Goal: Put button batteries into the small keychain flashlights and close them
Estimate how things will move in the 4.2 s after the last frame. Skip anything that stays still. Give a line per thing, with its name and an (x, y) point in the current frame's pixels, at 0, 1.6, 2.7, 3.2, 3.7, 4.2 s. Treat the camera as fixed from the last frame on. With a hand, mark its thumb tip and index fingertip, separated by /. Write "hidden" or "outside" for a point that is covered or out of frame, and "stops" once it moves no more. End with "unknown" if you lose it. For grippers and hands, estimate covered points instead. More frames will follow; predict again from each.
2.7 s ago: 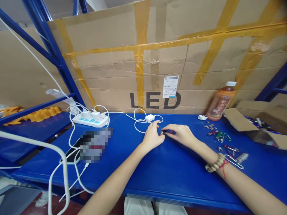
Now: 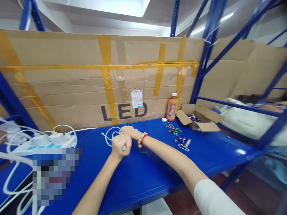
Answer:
small black keychain flashlight: (124, 148) (138, 149) (125, 137) (124, 138) (131, 139) (128, 140)
white charger with cable: (117, 133) (214, 136) (214, 139) (214, 139) (214, 139) (207, 134)
left hand: (129, 139)/(130, 147) (145, 144)/(142, 155) (128, 134)/(131, 143) (126, 134)/(128, 144) (134, 135)/(135, 146) (132, 136)/(133, 146)
right hand: (123, 136)/(122, 137) (229, 135)/(228, 136) (183, 131)/(182, 126) (134, 143)/(133, 139) (187, 115)/(186, 107) (196, 130)/(196, 131)

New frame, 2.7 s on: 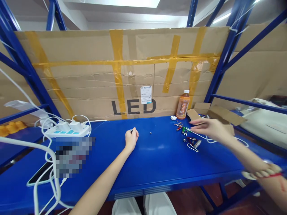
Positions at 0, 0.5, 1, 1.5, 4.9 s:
small black keychain flashlight: (132, 131) (130, 132) (137, 134) (135, 134) (138, 136)
white charger with cable: (222, 139) (222, 139) (222, 139) (219, 136) (230, 141)
left hand: (135, 128)/(137, 136) (133, 128)/(134, 137) (140, 129)/(140, 140) (139, 130)/(138, 140) (142, 132)/(140, 142)
right hand: (191, 130)/(191, 125) (140, 137)/(139, 133) (198, 114)/(198, 106) (206, 130)/(207, 132) (219, 139)/(232, 131)

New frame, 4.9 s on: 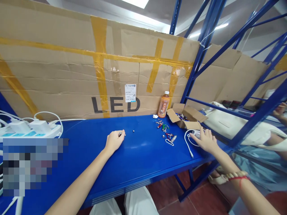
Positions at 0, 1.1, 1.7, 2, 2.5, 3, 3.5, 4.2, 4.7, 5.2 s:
right hand: (190, 133)/(199, 126) (129, 133)/(126, 132) (131, 134)/(131, 131) (133, 130)/(133, 125) (132, 129)/(131, 129) (131, 131)/(129, 131) (122, 133)/(120, 133) (125, 131)/(122, 131) (123, 131)/(122, 131) (122, 135)/(122, 132)

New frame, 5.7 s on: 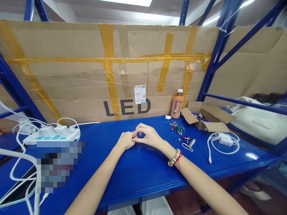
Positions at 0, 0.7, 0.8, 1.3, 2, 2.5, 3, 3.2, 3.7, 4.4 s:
small black keychain flashlight: (134, 137) (133, 136) (133, 136) (134, 136) (133, 137) (135, 137) (134, 138) (133, 137) (134, 138) (131, 132)
left hand: (135, 137)/(137, 137) (138, 133)/(134, 141) (137, 133)/(134, 142) (137, 133)/(134, 142) (137, 133)/(134, 141) (137, 135)/(137, 140) (136, 138)/(137, 140) (135, 137)/(137, 140) (135, 137)/(137, 139) (135, 130)/(133, 138)
right hand: (134, 139)/(134, 136) (152, 124)/(153, 121) (157, 125)/(159, 123) (161, 127)/(165, 126) (160, 128)/(156, 126) (141, 132)/(137, 125) (134, 138)/(132, 138) (133, 137)/(133, 139) (133, 137)/(134, 139) (145, 135)/(145, 135)

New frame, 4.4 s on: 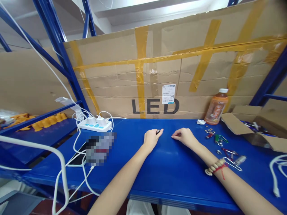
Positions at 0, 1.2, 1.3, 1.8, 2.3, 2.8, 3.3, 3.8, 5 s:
small black keychain flashlight: (158, 131) (156, 129) (156, 129) (157, 130) (157, 130) (160, 132) (160, 132) (160, 131) (165, 130)
silver button battery: (172, 137) (184, 131) (184, 131) (184, 131) (184, 131) (184, 131) (184, 131) (184, 131) hidden
small flashlight end cap: hidden hidden hidden hidden hidden (168, 138) (165, 138) (164, 138) (168, 130)
left hand: (162, 129)/(159, 138) (159, 126)/(160, 129) (159, 126)/(160, 129) (161, 127)/(161, 131) (160, 128)/(161, 131) (164, 130)/(164, 133) (164, 129)/(164, 132) (163, 129)/(164, 132) (166, 131)/(167, 131)
right hand: (172, 137)/(172, 138) (211, 132)/(215, 130) (215, 133)/(219, 131) (212, 145)/(217, 141) (218, 143)/(212, 140) (174, 139)/(167, 139) (169, 139)/(164, 139) (167, 139)/(165, 139) (169, 129)/(169, 132)

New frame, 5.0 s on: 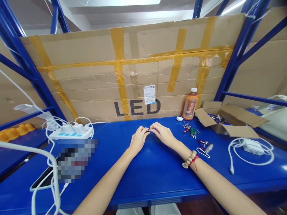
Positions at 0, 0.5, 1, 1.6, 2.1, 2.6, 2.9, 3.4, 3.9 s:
left hand: (148, 132)/(150, 131) (150, 135)/(151, 134) (149, 132)/(153, 132) (149, 135)/(153, 136) (148, 132)/(151, 131) (147, 130)/(150, 129) (152, 134)/(154, 135) (152, 135)/(150, 138) (150, 135)/(154, 130)
right hand: (151, 129)/(151, 132) (151, 132)/(152, 134) (150, 132)/(150, 131) (151, 135)/(152, 134) (149, 131)/(151, 134) (150, 129)/(150, 127) (153, 135)/(154, 134) (153, 135)/(156, 135) (148, 131)/(154, 136)

